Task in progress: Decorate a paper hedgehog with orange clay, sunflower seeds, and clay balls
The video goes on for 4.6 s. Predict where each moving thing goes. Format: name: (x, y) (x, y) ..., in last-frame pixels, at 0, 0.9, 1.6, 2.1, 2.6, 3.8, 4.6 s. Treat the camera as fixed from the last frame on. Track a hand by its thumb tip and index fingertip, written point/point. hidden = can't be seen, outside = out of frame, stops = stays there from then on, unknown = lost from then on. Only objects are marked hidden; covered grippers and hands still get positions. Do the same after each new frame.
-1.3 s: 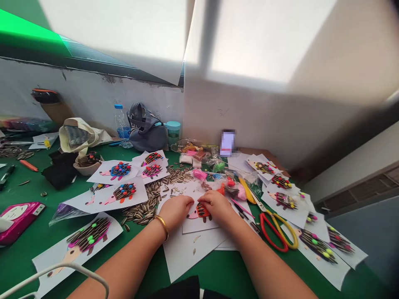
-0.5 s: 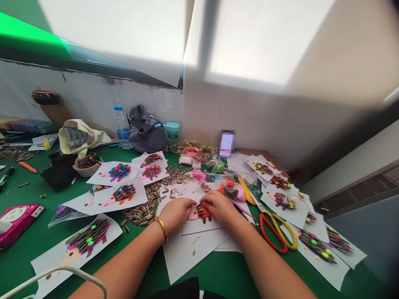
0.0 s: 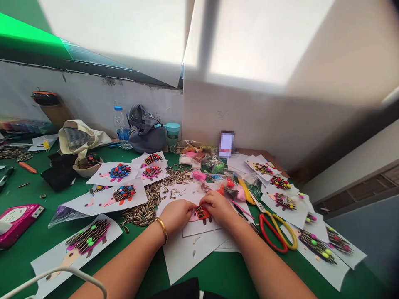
left hand: (191, 210)/(199, 211) (190, 211)/(197, 212) (193, 190)/(199, 210) (196, 193)/(200, 212) (200, 198)/(194, 204) (193, 208)/(197, 207) (194, 209)/(200, 209)
right hand: (205, 205)/(199, 207) (215, 200)/(208, 199) (196, 207)/(190, 206) (197, 210)/(190, 210) (199, 206)/(198, 202) (205, 202)/(201, 203) (205, 204)/(199, 206)

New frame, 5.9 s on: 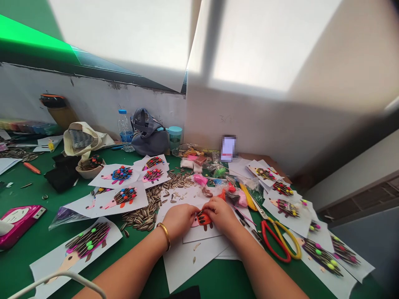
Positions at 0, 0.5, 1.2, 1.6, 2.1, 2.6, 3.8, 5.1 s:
left hand: (194, 214)/(201, 214) (192, 193)/(198, 198) (203, 204)/(200, 213) (194, 209)/(199, 209) (196, 211)/(200, 211) (197, 214)/(202, 212) (197, 196)/(203, 200) (204, 204)/(197, 210)
right hand: (207, 209)/(201, 211) (198, 214)/(194, 210) (204, 209)/(203, 210) (210, 211)/(208, 214) (208, 211)/(206, 214) (209, 211)/(206, 213) (207, 207)/(203, 208) (201, 215)/(203, 213)

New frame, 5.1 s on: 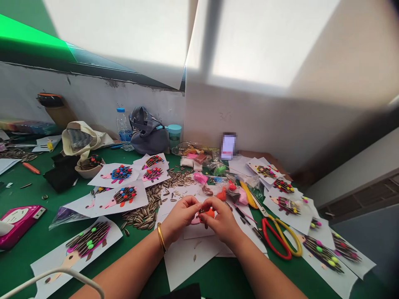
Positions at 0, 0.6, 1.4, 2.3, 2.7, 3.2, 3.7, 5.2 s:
striped sunflower seed: (201, 210) (211, 202) (207, 206) (208, 205) hidden hidden hidden hidden
left hand: (204, 203)/(197, 208) (196, 204)/(199, 204) (195, 207)/(200, 204) (195, 202)/(199, 201) (191, 190)/(203, 201) (205, 203)/(200, 212) (204, 204)/(203, 209) (193, 204)/(198, 203)
right hand: (201, 214)/(203, 211) (215, 202)/(212, 203) (212, 205)/(208, 208) (213, 205)/(207, 204) (201, 211)/(195, 208) (206, 205)/(204, 211) (207, 207)/(203, 205) (211, 211)/(208, 214)

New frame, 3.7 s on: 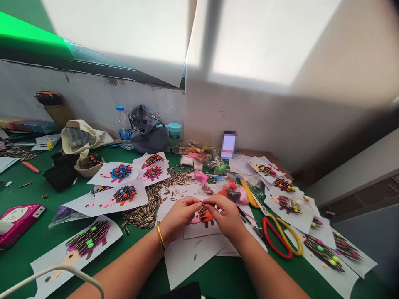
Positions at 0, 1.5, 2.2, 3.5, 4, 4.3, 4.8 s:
handful of sunflower seeds: hidden hidden hidden (180, 206) (186, 204) (189, 206) hidden
striped sunflower seed: (203, 203) (207, 210) (208, 209) hidden hidden hidden hidden
left hand: (204, 203)/(203, 208) (193, 203)/(198, 202) (195, 207)/(198, 208) (184, 192)/(188, 191) (183, 192)/(189, 192) (185, 192)/(193, 193) (205, 205)/(201, 210)
right hand: (207, 206)/(203, 204) (211, 210)/(208, 213) (212, 208)/(208, 211) (214, 204)/(210, 202) (212, 205)/(207, 201) (206, 207)/(202, 200) (208, 206)/(205, 206)

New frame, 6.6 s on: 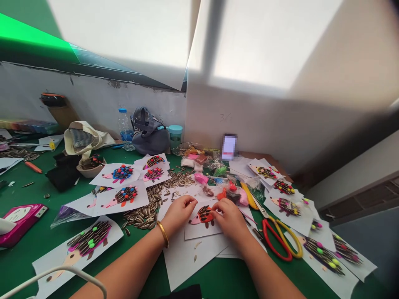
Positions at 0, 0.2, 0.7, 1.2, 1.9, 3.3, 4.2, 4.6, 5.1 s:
left hand: (197, 202)/(198, 205) (191, 194)/(197, 196) (200, 202)/(204, 201) (205, 209)/(201, 212) (193, 204)/(195, 206) (189, 193)/(200, 196) (188, 194)/(191, 195) stops
right hand: (213, 210)/(213, 214) (213, 208)/(209, 209) (207, 212)/(203, 207) (208, 213)/(206, 215) (215, 213)/(213, 217) (210, 211)/(205, 206) (214, 218)/(211, 223) stops

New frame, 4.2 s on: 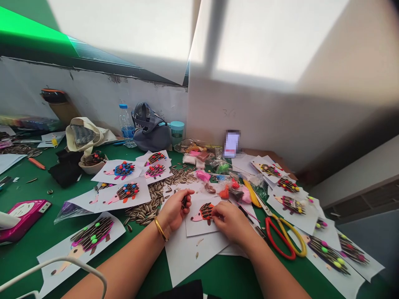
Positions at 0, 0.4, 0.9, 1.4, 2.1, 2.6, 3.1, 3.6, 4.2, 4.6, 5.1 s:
handful of sunflower seeds: (185, 202) (185, 202) (185, 201) (198, 211) hidden hidden hidden hidden hidden (194, 204) (198, 209)
striped sunflower seed: hidden hidden hidden hidden (217, 196) (214, 203) (214, 202) (213, 204) (212, 203) hidden hidden
left hand: (190, 191)/(193, 192) (190, 191)/(193, 192) (189, 190)/(193, 191) (191, 189)/(204, 193) (200, 199)/(199, 201) (200, 235)/(198, 205) (199, 234)/(198, 205) (199, 234)/(198, 205) (200, 232)/(199, 203) (185, 184)/(200, 190) (195, 190)/(207, 196)
right hand: (216, 216)/(213, 220) (214, 215)/(212, 221) (213, 215)/(211, 221) (210, 212)/(202, 205) (224, 200)/(219, 196) (220, 204)/(215, 202) (218, 203)/(214, 201) (218, 203)/(213, 204) (217, 203)/(212, 204) (215, 203)/(209, 198) (211, 205)/(205, 205)

